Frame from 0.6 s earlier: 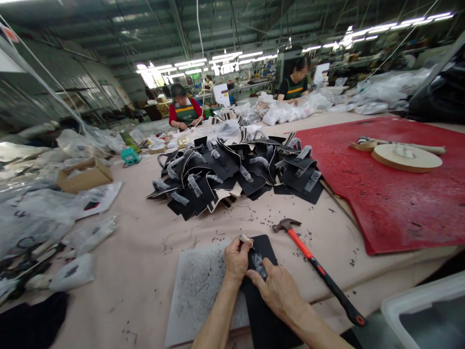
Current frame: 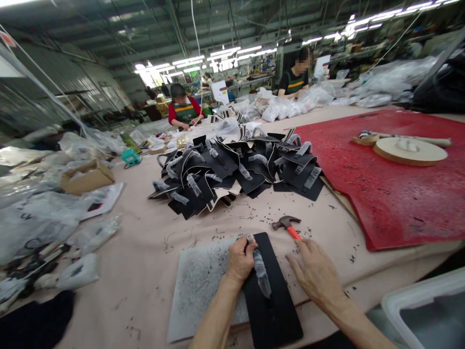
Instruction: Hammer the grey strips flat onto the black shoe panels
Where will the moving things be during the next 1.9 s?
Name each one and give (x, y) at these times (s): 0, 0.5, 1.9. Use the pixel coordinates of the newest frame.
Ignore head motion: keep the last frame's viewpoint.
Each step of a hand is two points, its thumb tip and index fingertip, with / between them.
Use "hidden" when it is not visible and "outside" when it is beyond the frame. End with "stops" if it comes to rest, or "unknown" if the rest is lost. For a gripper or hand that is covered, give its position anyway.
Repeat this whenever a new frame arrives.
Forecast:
claw hammer with red and black handle: (310, 255) (307, 238) (302, 249)
right hand: (291, 257)/(293, 248) (300, 244)/(303, 255) (300, 254)/(304, 260)

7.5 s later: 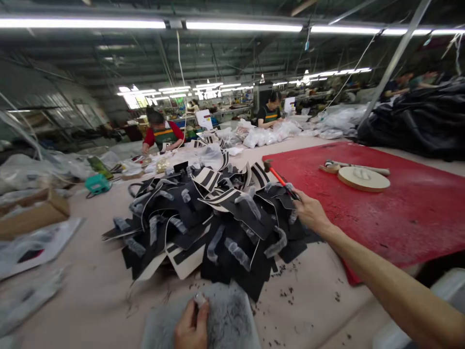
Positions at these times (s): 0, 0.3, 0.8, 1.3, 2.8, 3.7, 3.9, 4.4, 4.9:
claw hammer with red and black handle: (289, 188) (315, 257) hidden hidden (329, 309) (329, 309) (329, 309) (329, 309) (334, 268)
small white-wrapped punch tool: (199, 300) (199, 302) (198, 303) (197, 302) (224, 298) stops
black panel with grey strip: (243, 262) (243, 262) (243, 262) (238, 272) outside (245, 334) (244, 330) (245, 334) (247, 347)
beige panel with two black stripes: hidden hidden (296, 268) (296, 268) (296, 268) (309, 265) (311, 265) (314, 243) (323, 259)
left hand: (207, 303)/(206, 303) (205, 304)/(207, 305) (205, 304)/(206, 308) (204, 302)/(205, 311) (230, 298)/(230, 296) (233, 302)/(233, 296) stops
right hand: (296, 202)/(291, 191) (326, 276)/(322, 269) (275, 264)/(272, 264) (229, 253)/(233, 258) outside unknown

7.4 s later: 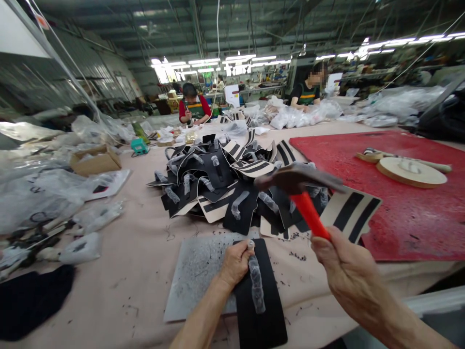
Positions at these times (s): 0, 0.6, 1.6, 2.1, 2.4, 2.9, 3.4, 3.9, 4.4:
claw hammer with red and black handle: (321, 235) (309, 267) (310, 276) (310, 276) (310, 276) (310, 276) (307, 277) (305, 229) (308, 259)
small white-wrapped punch tool: (251, 245) (250, 245) (197, 232) (242, 240) (244, 239) (247, 240) (250, 243) stops
left hand: (251, 251)/(256, 250) (251, 252)/(256, 250) (208, 234)/(207, 232) (247, 242)/(248, 242) (249, 241)/(250, 242) (251, 244)/(254, 244) (251, 247)/(255, 248) stops
right hand: (311, 248)/(311, 258) (306, 266)/(307, 273) (268, 262)/(268, 259) (255, 276)/(255, 272) (254, 275)/(254, 272) (264, 271)/(262, 263) (301, 270)/(305, 279) (300, 238)/(304, 247) (303, 259)/(307, 272)

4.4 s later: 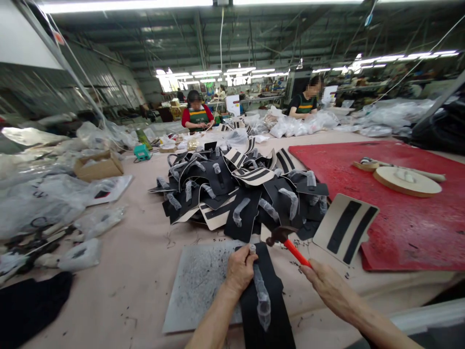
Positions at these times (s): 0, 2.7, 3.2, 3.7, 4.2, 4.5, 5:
claw hammer with red and black handle: (308, 265) (314, 295) stops
small white-wrapped punch tool: (252, 249) (224, 256) (224, 255) (224, 254) stops
black panel with grey strip: (242, 213) (242, 213) (242, 213) (242, 213) (242, 213) (241, 211) (255, 278)
left hand: (252, 254)/(256, 254) (228, 258)/(228, 262) (228, 257)/(228, 261) unknown

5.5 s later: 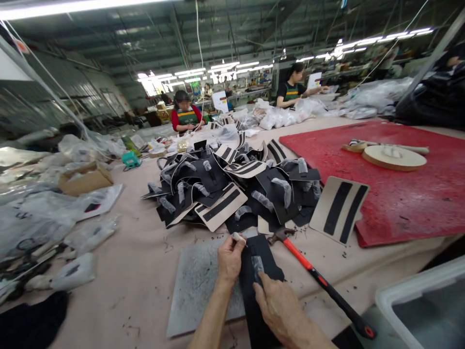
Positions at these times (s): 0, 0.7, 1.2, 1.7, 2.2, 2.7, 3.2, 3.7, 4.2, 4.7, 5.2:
claw hammer with red and black handle: (312, 271) (312, 271) (310, 268) (302, 239) (292, 260) (307, 255) (315, 268) stops
small white-wrapped punch tool: (238, 238) (245, 240) (249, 243) (251, 241) (252, 245) (251, 242) (219, 236) (232, 239) (244, 241) (249, 244) (251, 247)
black panel with grey strip: (262, 288) (267, 276) (269, 283) (265, 292) (262, 291) (262, 287) (262, 298) (265, 302) (264, 285) (271, 278) (275, 284)
left hand: (243, 239)/(243, 237) (249, 241)/(250, 240) (253, 245)/(256, 243) (252, 248)/(257, 248) (252, 249)/(257, 251) (253, 248)/(257, 248) (222, 232)/(223, 233) (238, 240)/(238, 241) (249, 243)/(250, 244) (254, 247)/(255, 247) (255, 249)/(257, 250)
right hand: (259, 283)/(257, 273) (256, 287)/(256, 275) (309, 268)/(309, 268) (296, 246)/(300, 254) (289, 249)/(293, 258) (298, 259)/(290, 246) (268, 276)/(255, 271) (263, 266)/(261, 253) (260, 276)/(260, 280) (261, 277)/(258, 274) (271, 268)/(267, 259)

